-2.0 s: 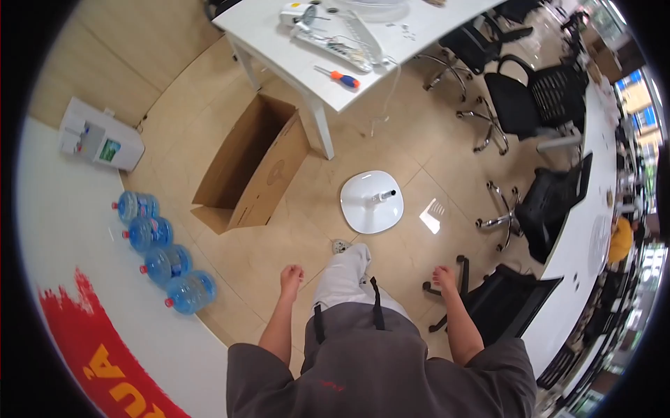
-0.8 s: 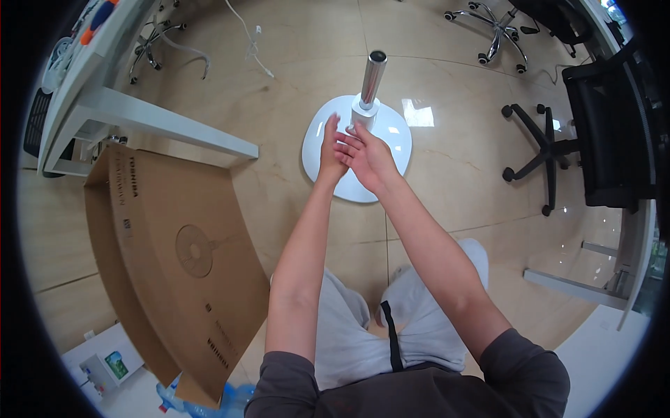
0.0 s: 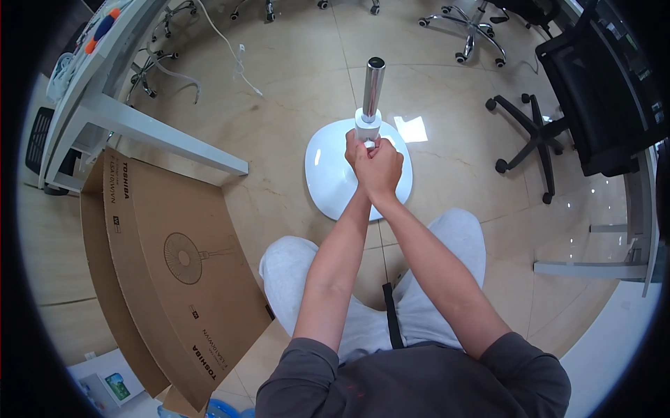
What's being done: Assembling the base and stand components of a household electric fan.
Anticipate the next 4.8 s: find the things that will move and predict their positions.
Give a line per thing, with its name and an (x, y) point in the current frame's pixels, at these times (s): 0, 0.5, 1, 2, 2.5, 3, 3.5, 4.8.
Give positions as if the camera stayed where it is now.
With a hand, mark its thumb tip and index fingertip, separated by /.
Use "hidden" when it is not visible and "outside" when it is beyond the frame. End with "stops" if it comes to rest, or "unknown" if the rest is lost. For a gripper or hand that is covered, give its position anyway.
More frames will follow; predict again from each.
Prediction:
left hand: (375, 139)/(361, 131) (372, 142)/(363, 137) (372, 138)/(365, 134) (379, 149)/(361, 129) (360, 153)/(352, 136) (369, 141)/(370, 145) (349, 143)/(360, 147) (360, 140)/(359, 139)
right hand: (359, 145)/(371, 146) (372, 137)/(356, 145) (372, 137)/(368, 145) (402, 152)/(397, 145) (415, 159)/(408, 147) (412, 151)/(407, 150) (371, 115)/(374, 102) (369, 117)/(374, 107)

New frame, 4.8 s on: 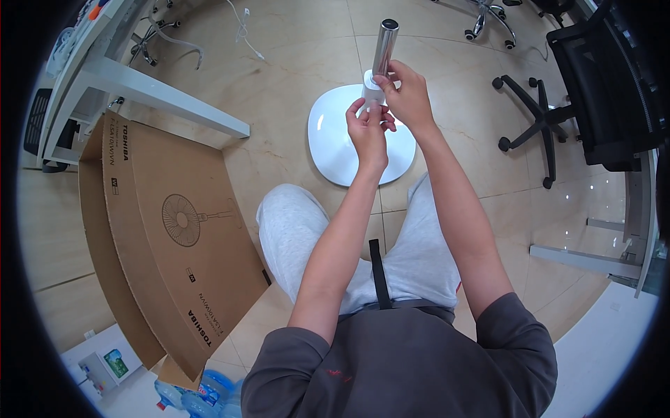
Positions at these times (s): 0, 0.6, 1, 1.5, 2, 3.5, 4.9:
white fan base with pole: (368, 109) (368, 108) (369, 108) (369, 107) hidden (370, 116) (376, 135)
small white locking knob: (374, 107) (374, 109) (376, 109) (375, 108) (374, 109) (250, 80) (264, 94)
left hand: (366, 101)/(364, 101) (360, 109)/(374, 110) (368, 102)/(379, 108) (371, 106)/(381, 109) (372, 107)/(379, 111) (354, 160)/(358, 165) (267, 101)/(266, 100)

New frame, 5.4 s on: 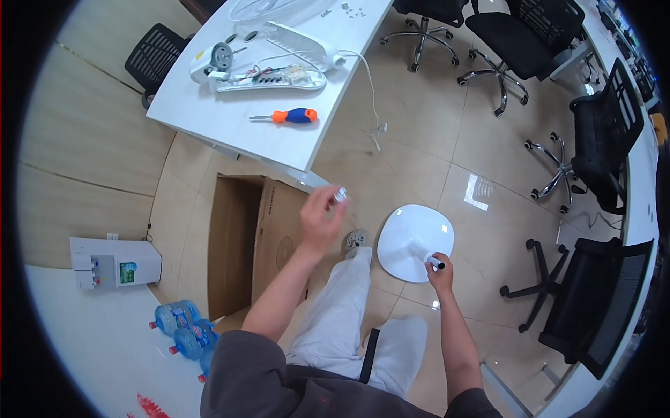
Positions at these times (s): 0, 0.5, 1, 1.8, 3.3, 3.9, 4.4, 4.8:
small white locking knob: (340, 195) (352, 47) outside stops
round white fan grille: (281, 8) (281, 8) (281, 8) (281, 8) outside outside outside outside
fan motor with wired control column: (243, 76) (243, 76) (243, 76) (243, 76) (230, 86) (232, 80) stops
bunch of small screws and fasteners: (350, 10) (350, 10) (350, 10) (350, 10) (350, 10) (350, 10) (350, 10) (335, 15)
left hand: (345, 199)/(339, 188) (344, 37)/(334, 34) (346, 46)/(339, 39) (448, 285)/(441, 286) (288, 115)/(281, 135) (292, 105)/(285, 125) stops
right hand: (426, 263)/(434, 254) (456, 297)/(464, 290) (470, 338)/(474, 336) (559, 295)/(556, 295) outside/(334, 0) outside (356, 1)/outside (332, 23)/(317, 14)

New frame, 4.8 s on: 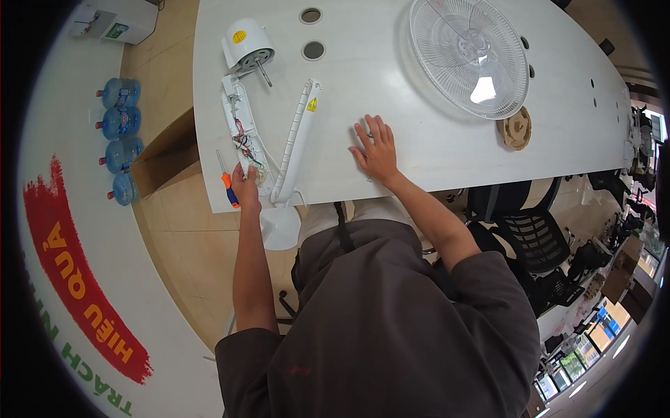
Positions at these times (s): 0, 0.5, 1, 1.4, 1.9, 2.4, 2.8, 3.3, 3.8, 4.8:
fan motor with wired control column: (237, 102) (235, 102) (235, 104) (236, 104) (236, 102) (234, 102) (238, 108) (246, 105) (263, 85) (312, 54)
long white column cover: (296, 140) (296, 140) (296, 140) (296, 140) (296, 140) (296, 140) (296, 140) (314, 142) (370, 108) (392, 85)
bunch of small screws and fasteners: (373, 144) (423, 132) (441, 131) stops
left hand: (252, 166)/(241, 163) (249, 167)/(238, 164) (247, 166)/(239, 165) (248, 166)/(239, 164) (248, 166)/(239, 164) (248, 166)/(239, 163) (259, 155)/(251, 152) (281, 154)/(267, 154) (312, 138)/(294, 134) (360, 103)/(341, 104)
right hand: (355, 150)/(362, 128) (418, 136)/(417, 130) (453, 127)/(452, 127) (368, 185)/(371, 175) (422, 155)/(420, 151) (452, 147)/(452, 147) (330, 168)/(345, 150) (319, 140)/(330, 130) (380, 105)/(386, 100) (412, 121)/(420, 114)

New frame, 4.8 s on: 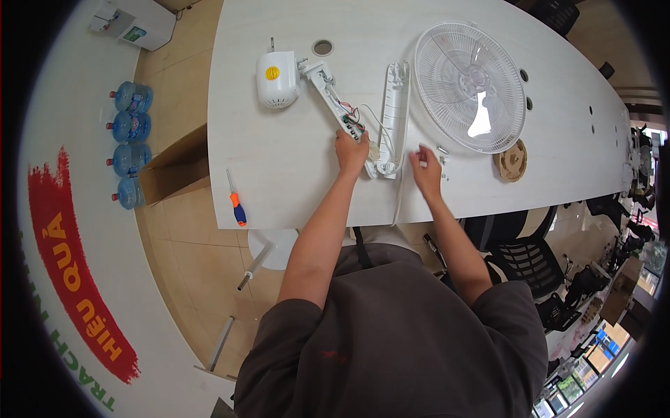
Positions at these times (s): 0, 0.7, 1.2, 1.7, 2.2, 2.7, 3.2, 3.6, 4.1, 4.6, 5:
fan motor with wired control column: (322, 86) (325, 88) (326, 89) (329, 88) (327, 86) (327, 86) (326, 86) (329, 72) (341, 53) (336, 57) (324, 68)
long white column cover: (394, 118) (394, 118) (394, 118) (405, 108) (389, 80) stops
white power cord: (398, 207) (390, 216) (445, 234) (539, 130) (481, 89) (462, 95) stops
left hand: (364, 135)/(347, 135) (365, 156)/(350, 141) (370, 155)/(352, 139) (376, 150)/(358, 134) (376, 149)/(355, 133) (345, 154)/(325, 142) (287, 104)/(244, 112) (295, 78)/(261, 81) (308, 59)/(276, 59) (298, 237)/(300, 238) (318, 313)/(326, 313)
right hand: (412, 154)/(420, 148) (382, 233)/(385, 229) (447, 240)/(449, 247) (546, 139)/(553, 136) (491, 79)/(495, 74) (502, 95)/(516, 72) (351, 160)/(362, 128) (376, 121)/(377, 112) (385, 101)/(390, 91) (377, 120)/(380, 108) (332, 203)/(331, 198)

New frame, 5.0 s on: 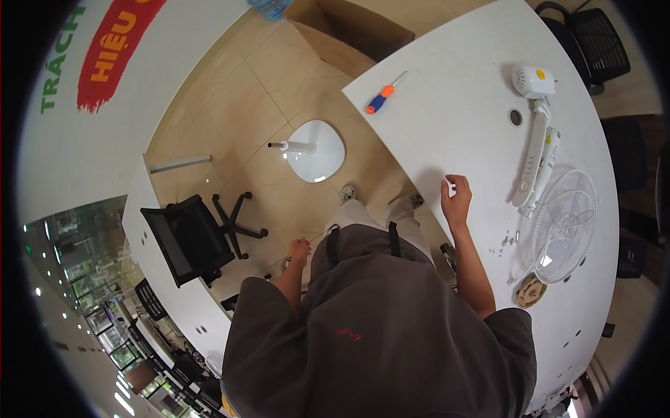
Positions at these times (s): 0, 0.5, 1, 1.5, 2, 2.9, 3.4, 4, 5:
white fan base with pole: (310, 149) (310, 149) (310, 149) (307, 148) (313, 149) (268, 152) (291, 125) (450, 126) (473, 176)
left hand: (304, 233)/(309, 240) (274, 222)/(277, 221) (275, 284)/(280, 286) (291, 300)/(297, 302) (292, 303)/(297, 305) (227, 210)/(226, 196) (219, 186)/(216, 169) (373, 155)/(373, 131) (393, 96)/(387, 88)
right hand: (446, 182)/(449, 178) (352, 198)/(358, 196) (270, 147)/(277, 136) (282, 137)/(294, 134) (296, 151)/(301, 146) (209, 181)/(216, 165) (237, 209)/(266, 137) (604, 160)/(607, 163) (599, 139)/(598, 148)

